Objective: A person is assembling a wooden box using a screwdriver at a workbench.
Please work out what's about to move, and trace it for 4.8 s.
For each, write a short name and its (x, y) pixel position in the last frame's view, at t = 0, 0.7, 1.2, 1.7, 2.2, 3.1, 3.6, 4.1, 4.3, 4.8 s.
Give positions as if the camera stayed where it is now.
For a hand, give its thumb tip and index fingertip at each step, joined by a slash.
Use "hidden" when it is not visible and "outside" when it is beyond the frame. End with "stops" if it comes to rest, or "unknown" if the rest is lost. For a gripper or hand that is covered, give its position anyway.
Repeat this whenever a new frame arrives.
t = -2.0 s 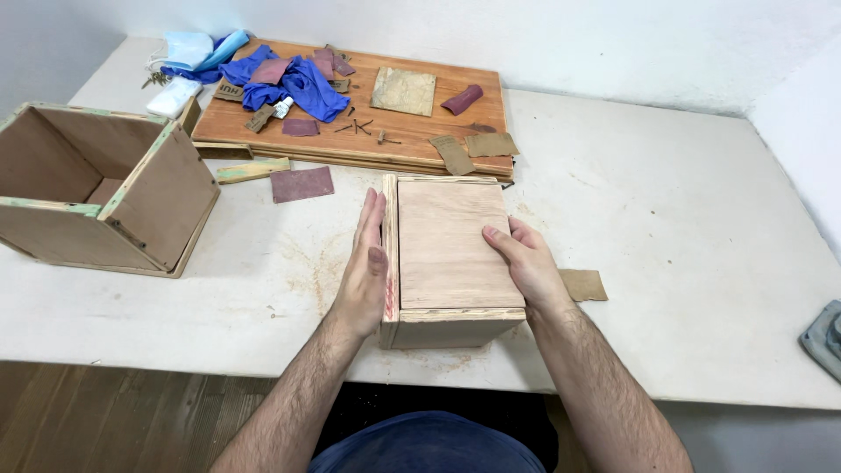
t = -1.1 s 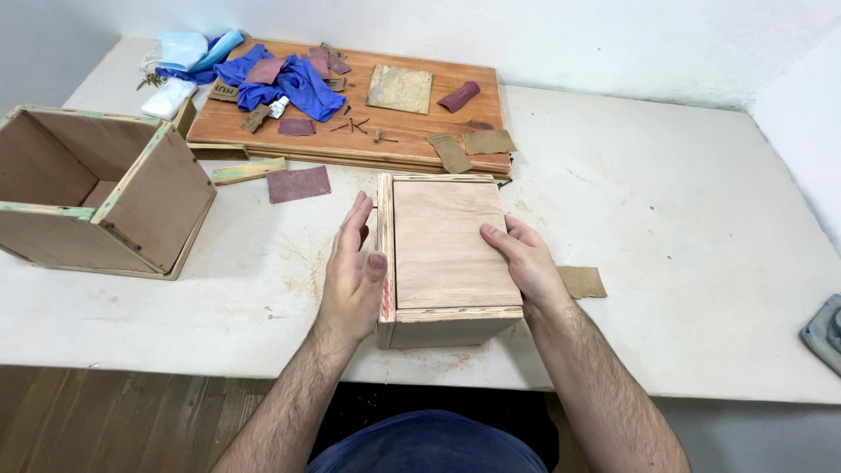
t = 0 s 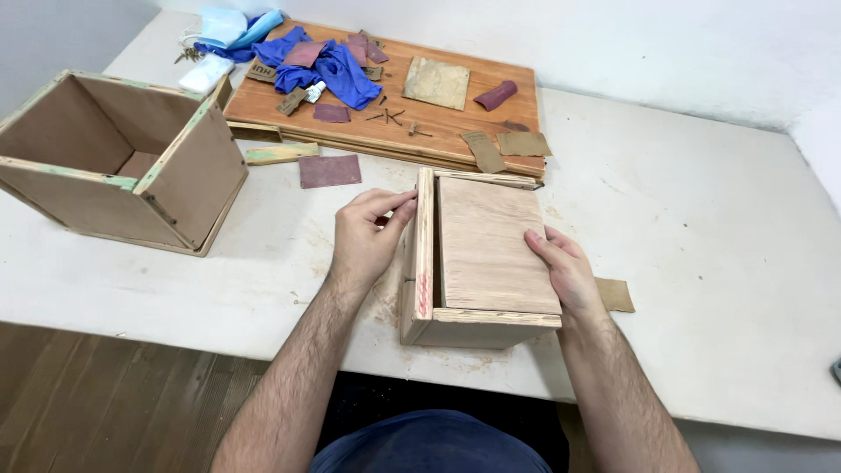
partly assembled plywood box with red mark: (476, 279) (473, 276) (473, 277) (473, 278) (475, 278) (479, 306) (467, 295) (465, 259) (461, 256) (430, 267)
plywood panel: (495, 246) (496, 244) (496, 244) (493, 246) (485, 240) (496, 197) (439, 142) (414, 133) (409, 126) (403, 133)
black screw: (409, 280) (409, 280) (409, 280) (409, 280) (407, 290) (505, 351) (487, 347) (502, 303) (508, 284) (525, 237)
black screw: (415, 194) (414, 196) (414, 197) (414, 200) (415, 230) (419, 298) (410, 293) (453, 291) (459, 286) (507, 297)
left hand: (417, 203)/(415, 189) (415, 203)/(417, 192) (416, 203)/(416, 194) (414, 206)/(417, 197) (452, 200)/(419, 177) (413, 207)/(369, 186) (385, 151)/(360, 141) (354, 156)/(342, 144) (351, 155)/(336, 143) (344, 167)/(326, 153)
right hand: (530, 233)/(521, 222) (529, 232)/(521, 221) (531, 232)/(523, 222) (525, 234)/(517, 223) (509, 219)/(500, 208) (470, 127)/(461, 132) (504, 393)/(524, 309) (541, 282)/(518, 256) (474, 341)/(462, 247) (438, 348)/(450, 310)

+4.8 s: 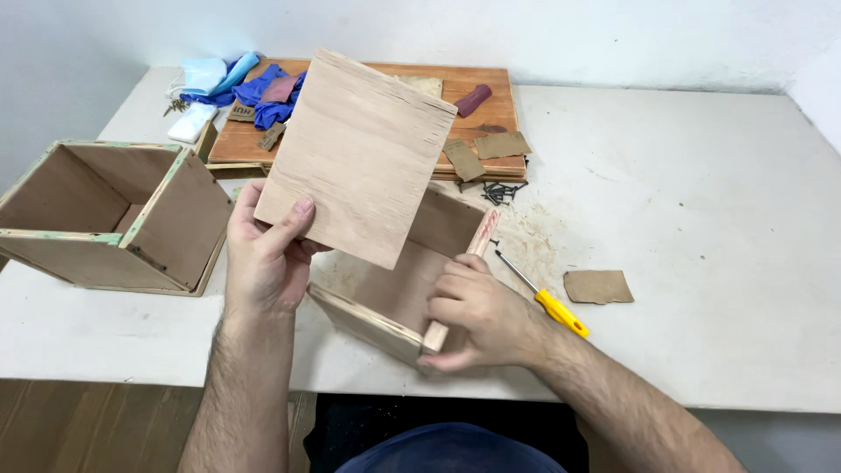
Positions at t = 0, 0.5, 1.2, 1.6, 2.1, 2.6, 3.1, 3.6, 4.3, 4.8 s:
partly assembled plywood box with red mark: (405, 282) (444, 317) (444, 317) (436, 306) (409, 305) stops
plywood panel: (357, 158) (389, 214) (384, 285) (399, 285) stops
black screw: (494, 242) (492, 229) hidden hidden (477, 241) stops
black screw: (462, 309) (518, 323) stops
left hand: (303, 198)/(288, 187) (353, 273)/(338, 229) (367, 286)/(361, 265) (389, 284)/(379, 263) (384, 285)/(378, 263) (381, 284)/(376, 264) (384, 283)/(379, 262) stops
right hand: (419, 363)/(428, 323) (512, 245)/(511, 229) (494, 251)/(497, 216) (492, 248)/(487, 222) (483, 249)/(480, 235) (482, 245)/(480, 239) (482, 245)/(481, 239) (482, 236)/(476, 246) (480, 246)/(481, 240) (483, 246)/(485, 237)

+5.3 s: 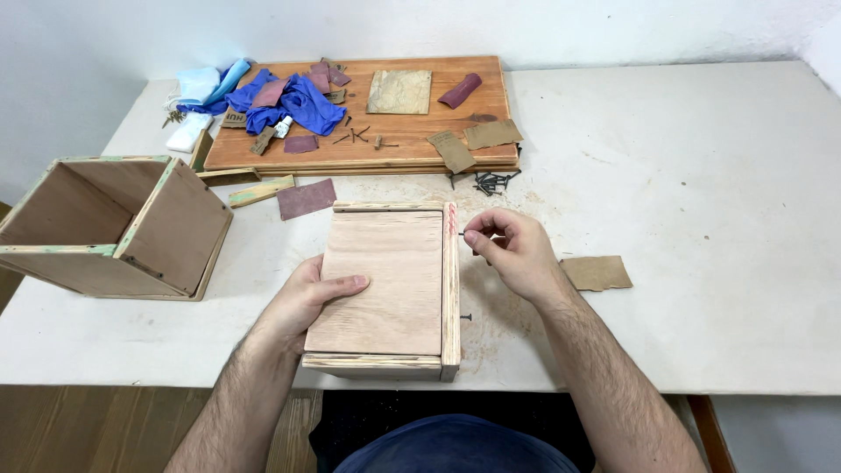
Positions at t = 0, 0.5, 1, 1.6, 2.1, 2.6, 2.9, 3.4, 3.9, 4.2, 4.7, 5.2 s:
yellow-handled screwdriver: (543, 291) (543, 291) (543, 291) (543, 291) (527, 285) (545, 262) (567, 246) (551, 240) (551, 242) (551, 238) (550, 232) (546, 242)
right hand: (468, 234)/(468, 230) (471, 232)/(470, 233) (474, 317)/(471, 316) (474, 312)/(468, 321) (538, 308)/(549, 285) (563, 279)/(566, 267) (586, 258)/(588, 240) (568, 243)/(570, 227) (572, 250)/(577, 236) (572, 246)/(574, 229) (578, 250)/(586, 223) (575, 233)/(566, 257)

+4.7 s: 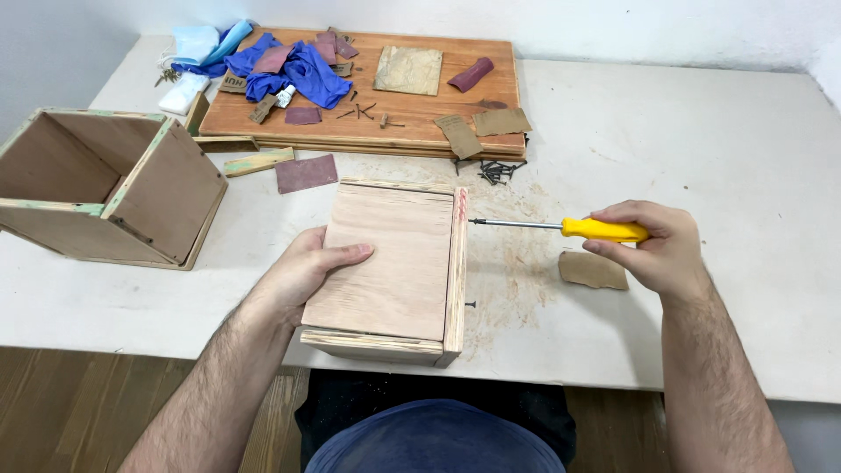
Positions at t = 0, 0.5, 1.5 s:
right hand: (585, 247)/(596, 220) (583, 229)/(570, 252) (569, 237)/(585, 223)

